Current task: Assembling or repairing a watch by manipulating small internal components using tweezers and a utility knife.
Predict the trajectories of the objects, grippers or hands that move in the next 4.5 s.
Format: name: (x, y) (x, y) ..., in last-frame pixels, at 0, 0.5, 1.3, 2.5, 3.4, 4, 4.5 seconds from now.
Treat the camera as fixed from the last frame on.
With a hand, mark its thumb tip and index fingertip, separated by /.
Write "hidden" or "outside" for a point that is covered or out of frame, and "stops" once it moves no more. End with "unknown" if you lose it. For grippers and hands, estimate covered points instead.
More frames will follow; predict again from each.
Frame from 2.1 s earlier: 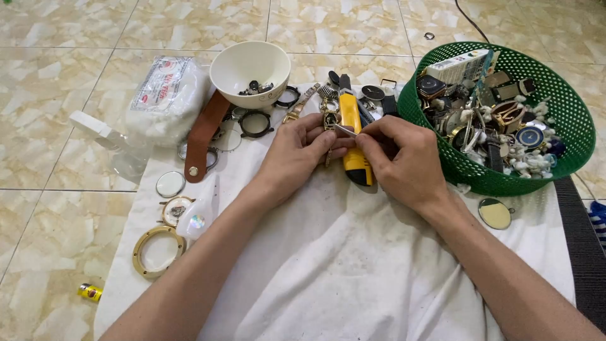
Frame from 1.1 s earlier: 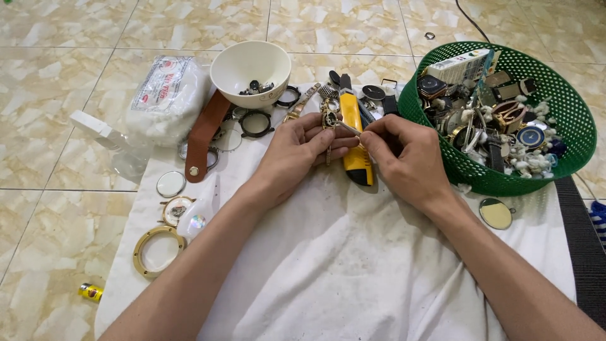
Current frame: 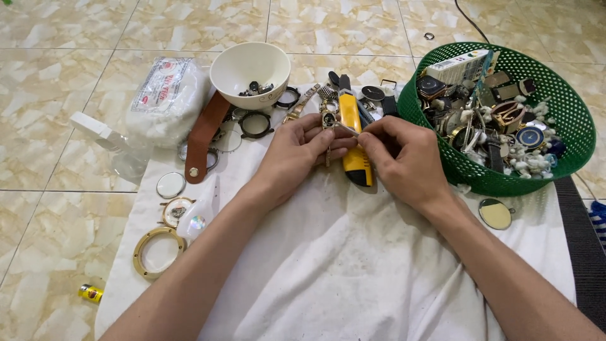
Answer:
silver tweezers: hidden hidden hidden (406, 130) (358, 130) (358, 130) (363, 128)
left hand: (327, 131)/(337, 118) (330, 134)/(339, 120) (325, 131)/(337, 116) (327, 132)/(337, 118) (325, 128)/(332, 112) (324, 129)/(330, 110) (323, 133)/(325, 114)
right hand: (367, 135)/(359, 139) (364, 138)/(358, 140) (381, 130)/(377, 137) (412, 126)/(401, 134) (357, 133)/(360, 129) (360, 134)/(361, 134) (361, 129)/(367, 129)

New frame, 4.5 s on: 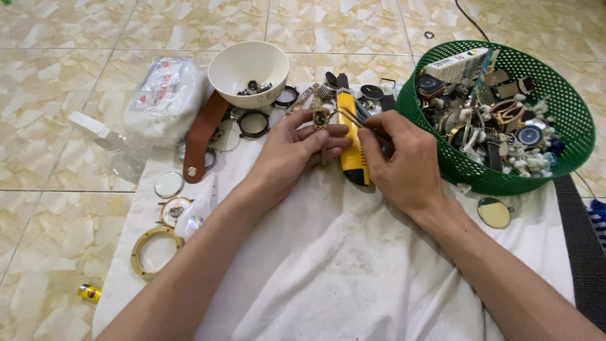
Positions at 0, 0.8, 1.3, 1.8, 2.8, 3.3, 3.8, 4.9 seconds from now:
small gold watch with black dial: (320, 118) (321, 159) (324, 163) (331, 170) stops
silver tweezers: (364, 127) (366, 130) (368, 125) (370, 130) (375, 127) (367, 125) (371, 115) (370, 136)
yellow utility knife: (350, 136) (350, 136) (358, 126) (366, 127) stops
left hand: (323, 132)/(325, 113) (327, 170)/(306, 166) (340, 172)/(318, 163) (308, 140)/(308, 124) (304, 122)/(306, 111) (310, 123)/(317, 119) (310, 126)/(327, 118) (307, 120)/(315, 118)
right hand: (362, 128)/(367, 128) (356, 135)/(367, 131) (360, 154)/(371, 134) (366, 135)/(373, 129) (366, 130)/(376, 122) (363, 124)/(367, 121) (375, 119)/(374, 115) (359, 136)/(373, 144)

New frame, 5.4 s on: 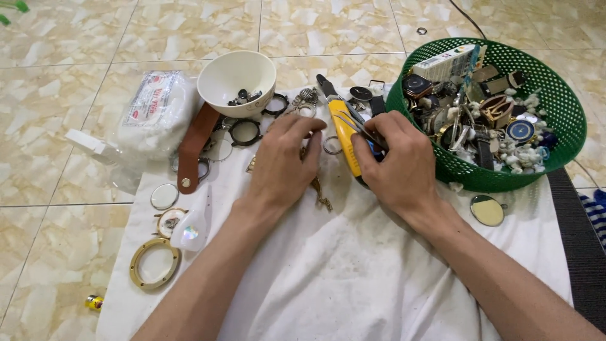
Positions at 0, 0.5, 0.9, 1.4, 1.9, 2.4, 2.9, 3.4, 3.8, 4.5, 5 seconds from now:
silver tweezers: (362, 130) (362, 130) (367, 125) (384, 107) (389, 106) (402, 104) (399, 103) (397, 101) (409, 97) (380, 126) (386, 116)
pink tweezers: hidden hidden hidden hidden hidden (376, 128) (380, 130) (368, 146) (359, 158) (335, 138) (325, 138)
left hand: (317, 130)/(325, 124) (327, 127)/(310, 133) (342, 139)/(325, 136) (353, 159)/(336, 127) (366, 174)/(352, 131) (354, 188)/(355, 128) (373, 183)/(349, 122) (366, 158)/(348, 128) (378, 163)/(366, 127) (352, 144)/(354, 139) (348, 140)/(345, 137)
right hand: (356, 134)/(367, 134) (357, 135)/(365, 131) (362, 128)/(367, 127) (378, 112)/(374, 111) (390, 111)/(373, 112) (393, 114)/(382, 110) (397, 113)/(386, 111) (390, 111)/(384, 113) (410, 89)/(387, 93) (371, 111)/(357, 112) (369, 116)/(364, 117)

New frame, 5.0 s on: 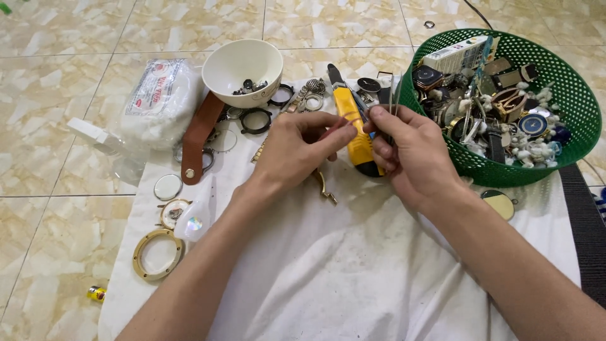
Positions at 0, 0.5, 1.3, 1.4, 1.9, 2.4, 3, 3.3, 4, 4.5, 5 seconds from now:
small gold watch with black dial: (320, 180) (320, 180) (320, 180) (320, 180) (317, 161) (322, 163) (319, 160) (318, 155) stops
silver tweezers: (394, 109) (464, 101) (373, 121) (366, 118) (323, 189) (342, 190) (340, 187) (348, 174) (372, 138) (375, 141) (378, 142)
pink tweezers: (331, 131) (329, 135) (310, 122) (304, 128) (304, 119) (302, 128) (301, 133) (298, 128) (299, 140) (289, 143) (287, 146)
left hand: (355, 133)/(351, 130) (349, 135)/(347, 131) (326, 117)/(329, 121) (320, 133)/(321, 124) (313, 123)/(314, 115) (321, 128)/(318, 121) (312, 139)/(317, 130) (311, 135)/(313, 123) (308, 145)/(311, 141) (305, 146)/(307, 143) (299, 147)/(305, 150)
right hand: (377, 109)/(372, 110) (459, 87)/(458, 82) (379, 128)/(372, 113) (376, 127)/(368, 113) (329, 189)/(319, 179) (340, 182)/(334, 176) (334, 180)/(327, 167) (344, 169)/(338, 154) (380, 141)/(362, 115) (354, 139)/(352, 128) (348, 148)/(345, 143)

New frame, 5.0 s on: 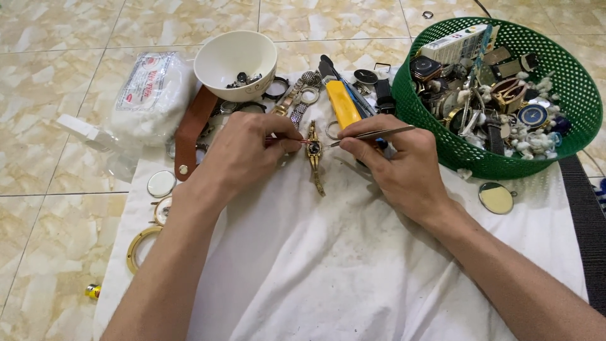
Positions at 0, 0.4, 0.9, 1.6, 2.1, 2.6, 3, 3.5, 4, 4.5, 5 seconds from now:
silver tweezers: (374, 134) (377, 134) (353, 143) (321, 138) (302, 135) (297, 141) (297, 144) stops
pink tweezers: (282, 140) (282, 134) (323, 146) (369, 142) (398, 147) (380, 141) (372, 143) (368, 144) (369, 144) (370, 143) (372, 172)
left hand: (294, 141)/(300, 145) (299, 138)/(304, 133) (321, 111)/(339, 115) (316, 122)/(314, 116) (285, 141)/(297, 134) (295, 146)/(297, 138) stops
right hand: (343, 141)/(340, 137) (343, 139)/(346, 129) (342, 155)/(337, 108) (362, 126)/(371, 105) (353, 139)/(361, 118) (341, 151)/(342, 137) (333, 151)/(335, 137) (330, 153)/(330, 138) (331, 152)/(329, 141) (330, 155)/(327, 138) (328, 176)/(334, 160)

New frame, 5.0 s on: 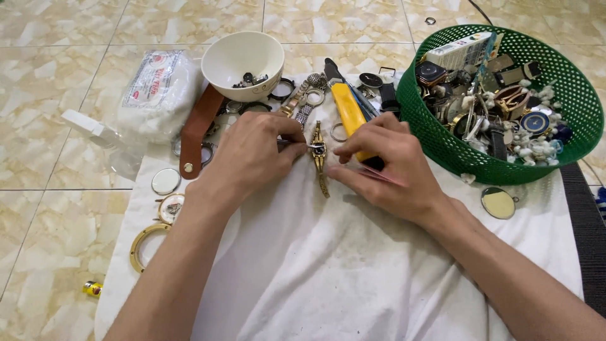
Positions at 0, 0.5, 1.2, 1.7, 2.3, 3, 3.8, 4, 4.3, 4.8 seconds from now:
silver tweezers: (303, 146) (301, 145) (300, 145) (287, 142) (303, 146) (304, 146) stops
pink tweezers: (377, 173) (364, 132) (364, 132) (364, 132) (364, 132) (364, 132) (364, 132) (364, 132) (364, 132) hidden
yellow utility knife: (351, 114) (351, 114) (349, 109) (360, 216) (395, 206) (391, 225) (367, 222) stops
left hand: (297, 149)/(300, 138) (299, 148)/(301, 141) (299, 150)/(300, 134) (299, 152)/(299, 135) (296, 150)/(298, 146) (295, 149)/(296, 148) (296, 147)/(300, 153) stops
right hand: (332, 176)/(338, 161) (350, 144)/(339, 132) (347, 114)/(363, 100) (345, 175)/(330, 196) (374, 164)/(358, 147) (359, 163)/(357, 170) (338, 157)/(337, 174) (335, 156)/(338, 177) (332, 154)/(338, 171) (327, 166)/(341, 166)

